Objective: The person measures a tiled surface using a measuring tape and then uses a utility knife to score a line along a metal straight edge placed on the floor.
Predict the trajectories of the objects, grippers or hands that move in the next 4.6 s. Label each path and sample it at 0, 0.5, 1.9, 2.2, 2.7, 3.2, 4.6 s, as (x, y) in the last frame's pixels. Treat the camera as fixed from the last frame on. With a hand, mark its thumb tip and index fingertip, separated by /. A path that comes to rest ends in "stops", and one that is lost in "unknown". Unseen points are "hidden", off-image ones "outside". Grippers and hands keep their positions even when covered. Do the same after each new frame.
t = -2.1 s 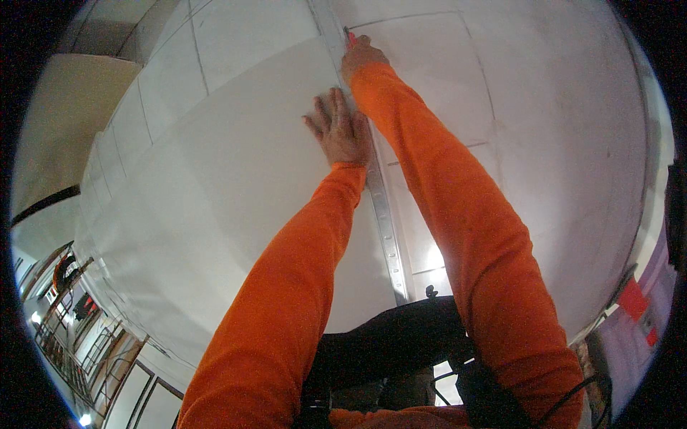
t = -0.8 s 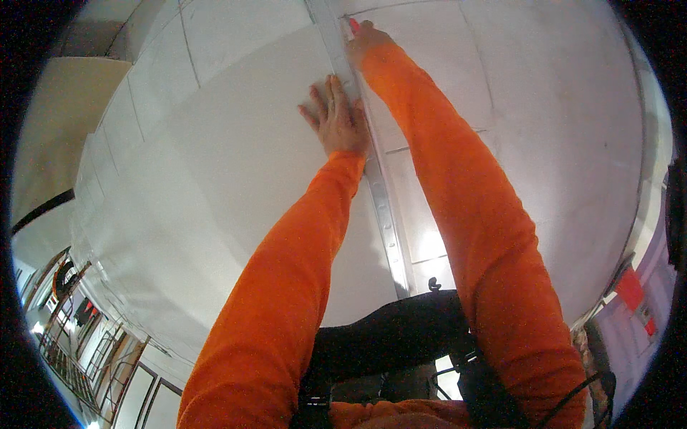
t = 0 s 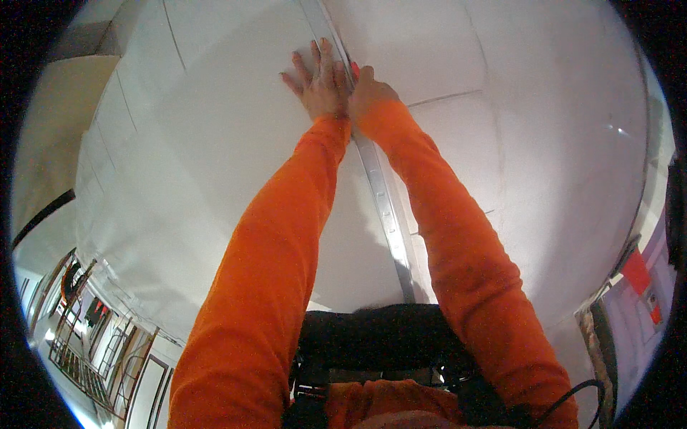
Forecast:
red utility knife: (355, 72) (390, 167) (382, 89) (343, 14) (322, 35) (314, 0) (333, 24)
left hand: (340, 65)/(324, 41) (336, 63)/(322, 38) (337, 65)/(324, 42) (344, 70)/(326, 48) (342, 73)/(327, 51) (333, 78)/(319, 56) (330, 81)/(316, 60)
right hand: (353, 93)/(367, 82) (390, 189)/(399, 175) (384, 111)/(389, 104) (336, 31)/(354, 19) (328, 49)/(342, 40) (311, 19)/(327, 8) (328, 39)/(341, 30)

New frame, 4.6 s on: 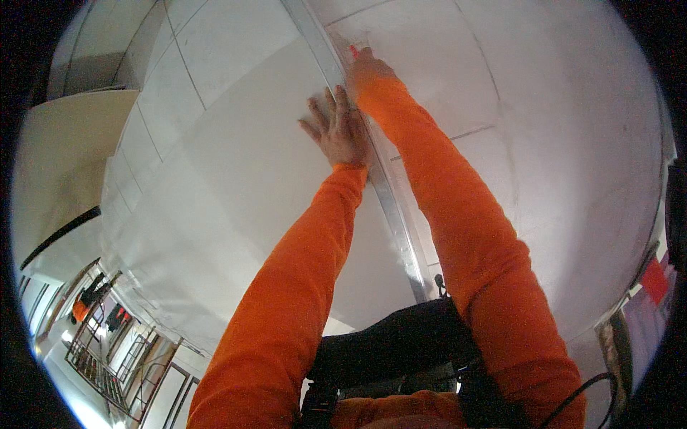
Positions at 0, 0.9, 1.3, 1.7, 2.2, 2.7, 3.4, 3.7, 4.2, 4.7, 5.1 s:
red utility knife: (355, 53) (367, 31) (328, 42) (346, 29) (357, 26) (394, 112) (389, 110) (390, 105) (429, 207) (390, 114) (412, 154)
left hand: (356, 111)/(341, 90) (367, 110)/(350, 88) (366, 109)/(349, 85) (367, 108)/(352, 83) (374, 106)/(359, 80) (371, 102)/(355, 77) (365, 87)/(352, 63) (366, 85)/(351, 59) (363, 83)/(350, 59) (375, 85)/(365, 61) (364, 93)/(354, 67)
right hand: (351, 69)/(364, 57) (362, 56)/(377, 41) (348, 50)/(359, 37) (349, 39)/(361, 30) (360, 45)/(365, 30) (387, 128)/(402, 122) (388, 131)/(400, 123) (387, 123)/(398, 117) (426, 223)/(433, 208) (394, 140)/(403, 124) (409, 180)/(418, 168)

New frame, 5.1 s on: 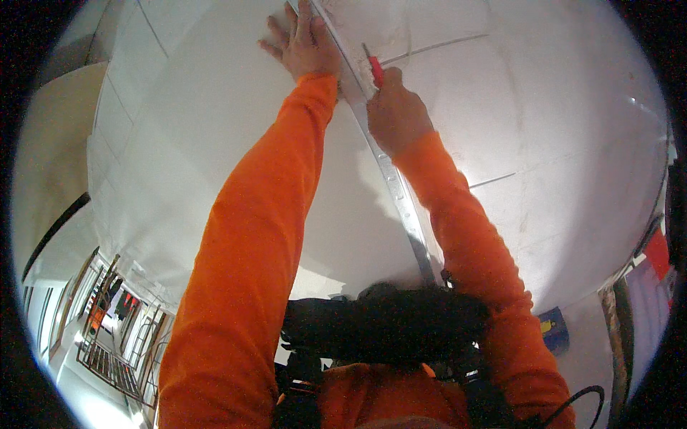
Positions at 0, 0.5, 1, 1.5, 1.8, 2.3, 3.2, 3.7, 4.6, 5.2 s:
red utility knife: (377, 73) (390, 130) (359, 50) (394, 156) (407, 189) (445, 248) (380, 66) outside (330, 26) (416, 188)
left hand: (320, 19)/outside (323, 20)/outside (327, 21)/outside (324, 25)/(303, 3) (322, 27)/(301, 1) (319, 16)/outside (323, 34)/(303, 11) unknown
right hand: (377, 100)/(386, 89) (395, 151)/(402, 136) (361, 77)/(375, 68) (396, 180)/(406, 162) (406, 212)/(416, 197) (444, 252)/(448, 238) (380, 86)/(390, 78) (304, 19)/(322, 4) (330, 43)/(344, 37) (411, 200)/(414, 180)

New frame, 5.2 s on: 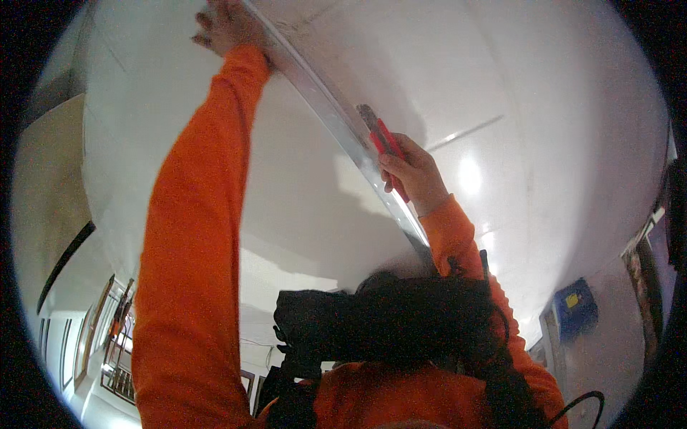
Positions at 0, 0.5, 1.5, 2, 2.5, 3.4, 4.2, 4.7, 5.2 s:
red utility knife: (384, 146) (429, 214) (411, 225) (424, 228) (430, 201) (428, 143) (406, 208) (404, 210) (395, 207)
left hand: (238, 11)/(222, 1) (237, 38)/(238, 24) (411, 216)/(419, 212) (425, 222)/(433, 215) (405, 185)/(376, 145) (313, 43)/(269, 34) (401, 216)/(413, 204) (396, 215)/(408, 206) (381, 205)/(394, 197)
right hand: (379, 161)/(382, 138) (433, 237)/(451, 219) (410, 248)/(412, 238) (418, 231)/(424, 221) (420, 220)/(419, 207) (431, 170)/(435, 154) (404, 234)/(405, 227) (400, 233)/(406, 221) (392, 237)/(394, 223)

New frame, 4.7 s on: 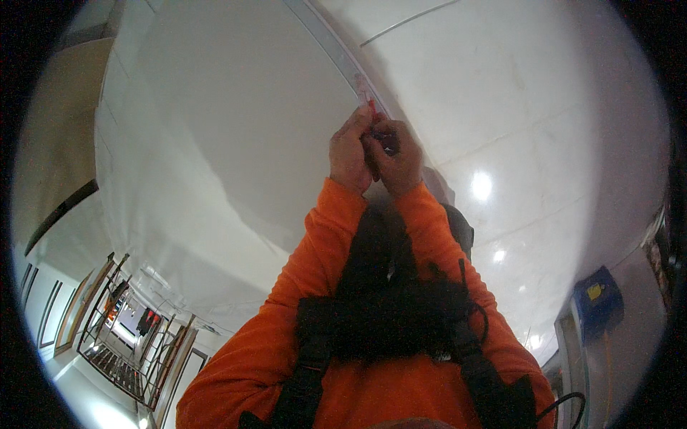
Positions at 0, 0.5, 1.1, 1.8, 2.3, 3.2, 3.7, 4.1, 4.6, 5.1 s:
red utility knife: (371, 109) (364, 112) (388, 117) (375, 93) outside outside (341, 33) (396, 113) (388, 46) outside
left hand: (361, 110)/(376, 107) (348, 107)/(363, 103) (386, 123)/(384, 109) (354, 84)/(359, 81) (311, 14)/outside (313, 27)/outside (315, 24)/outside (314, 25)/outside (322, 25)/outside (309, 35)/outside
right hand: (370, 140)/(377, 127) (363, 147)/(365, 131) (387, 125)/(388, 126) (378, 104)/(382, 94) (310, 1)/outside outside (347, 43)/(356, 45) (397, 133)/(407, 121) (389, 59)/(394, 49) outside

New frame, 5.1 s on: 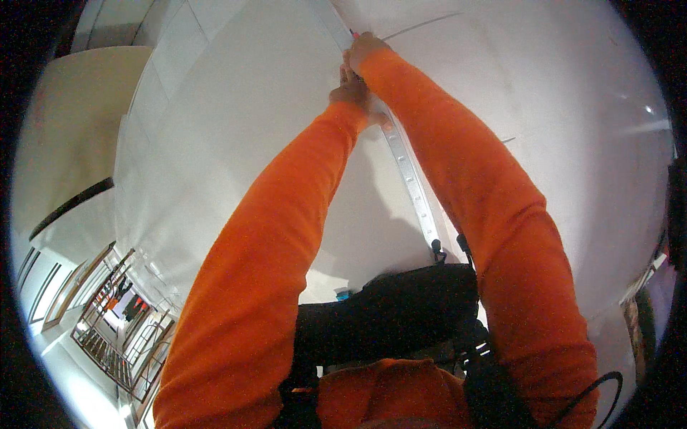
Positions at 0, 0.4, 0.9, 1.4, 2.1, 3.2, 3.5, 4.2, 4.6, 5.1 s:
red utility knife: (355, 35) (391, 99) (436, 218) (431, 251) (423, 228) (415, 162) (415, 172) (425, 258) (424, 250) hidden
left hand: (382, 117)/(374, 65) (389, 118)/(357, 51) (392, 123)/(378, 55) (370, 105)/(361, 45) (409, 198)/(397, 142) (409, 175)/(388, 119) (404, 178)/(384, 118) (394, 160)/(377, 104) (408, 209)/(393, 161) (430, 222)/(428, 176)
right hand: (348, 50)/(363, 42) (392, 115)/(401, 109) (435, 233)/(442, 221) (425, 258)/(433, 250) (419, 233)/(425, 229) (405, 182)/(421, 168) (411, 189)/(419, 179) (421, 269)/(426, 262) (418, 257)/(424, 247) (419, 187)/(430, 171)

